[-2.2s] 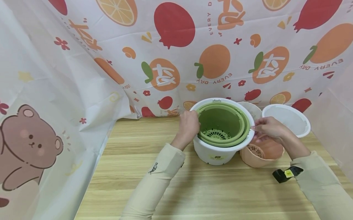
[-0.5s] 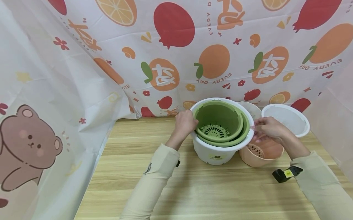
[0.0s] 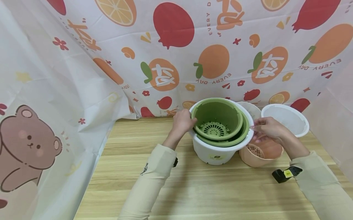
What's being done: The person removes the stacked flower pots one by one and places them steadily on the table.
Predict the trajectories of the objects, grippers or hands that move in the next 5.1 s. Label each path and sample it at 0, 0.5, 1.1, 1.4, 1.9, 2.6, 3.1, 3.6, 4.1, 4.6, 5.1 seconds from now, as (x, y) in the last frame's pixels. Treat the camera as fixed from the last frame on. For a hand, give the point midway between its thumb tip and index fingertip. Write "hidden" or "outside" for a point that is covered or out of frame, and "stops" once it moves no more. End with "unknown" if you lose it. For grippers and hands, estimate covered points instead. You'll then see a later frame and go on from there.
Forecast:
small green flower pot: (217, 121) (217, 121) (217, 120) (217, 120) (217, 118) (216, 115) (212, 111) (199, 103) (180, 98) (162, 95) (156, 103)
left hand: (183, 121) (183, 120) (183, 120) (184, 120) (184, 118) (181, 114) (176, 111) (161, 107) (143, 105) (129, 105) (125, 112)

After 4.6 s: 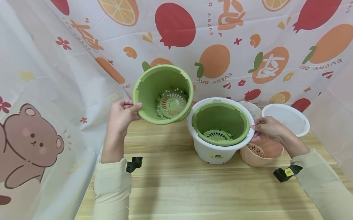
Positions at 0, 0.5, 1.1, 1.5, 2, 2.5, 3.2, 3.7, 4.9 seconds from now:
small green flower pot: (164, 95) (158, 102) (160, 110) (163, 114) (169, 118) (173, 119) (177, 118) stops
left hand: (130, 104) (127, 111) (130, 118) (135, 121) (143, 123) (150, 124) (155, 123) stops

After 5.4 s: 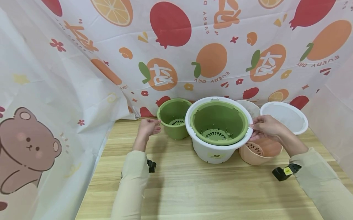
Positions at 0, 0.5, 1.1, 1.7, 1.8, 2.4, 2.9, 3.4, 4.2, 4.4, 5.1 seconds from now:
left hand: (149, 121) (151, 119) (161, 116) (170, 116) (171, 116) (178, 114) (182, 117) (183, 118) stops

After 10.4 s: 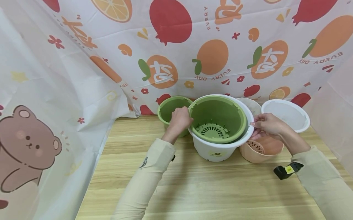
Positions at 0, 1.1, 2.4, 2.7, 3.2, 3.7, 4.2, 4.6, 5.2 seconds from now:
large green flower pot: (217, 121) (218, 120) (218, 119) (217, 118) (217, 118) (218, 118) (218, 117) (218, 115) (218, 112)
left hand: (180, 119) (180, 119) (180, 118) (180, 118) (181, 118) (182, 119) (182, 118) (181, 117) (180, 109)

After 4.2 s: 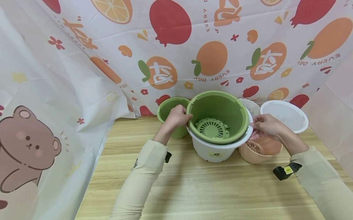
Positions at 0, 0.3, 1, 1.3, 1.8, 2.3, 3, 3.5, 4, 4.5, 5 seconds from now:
large green flower pot: (217, 118) (217, 116) (217, 112) (217, 110) (216, 102) (205, 92) (177, 90) (156, 91) (142, 97) (130, 101) (124, 105)
left hand: (182, 119) (180, 117) (179, 110) (178, 107) (173, 100) (159, 93) (133, 95) (115, 99) (102, 105) (92, 110) (90, 116)

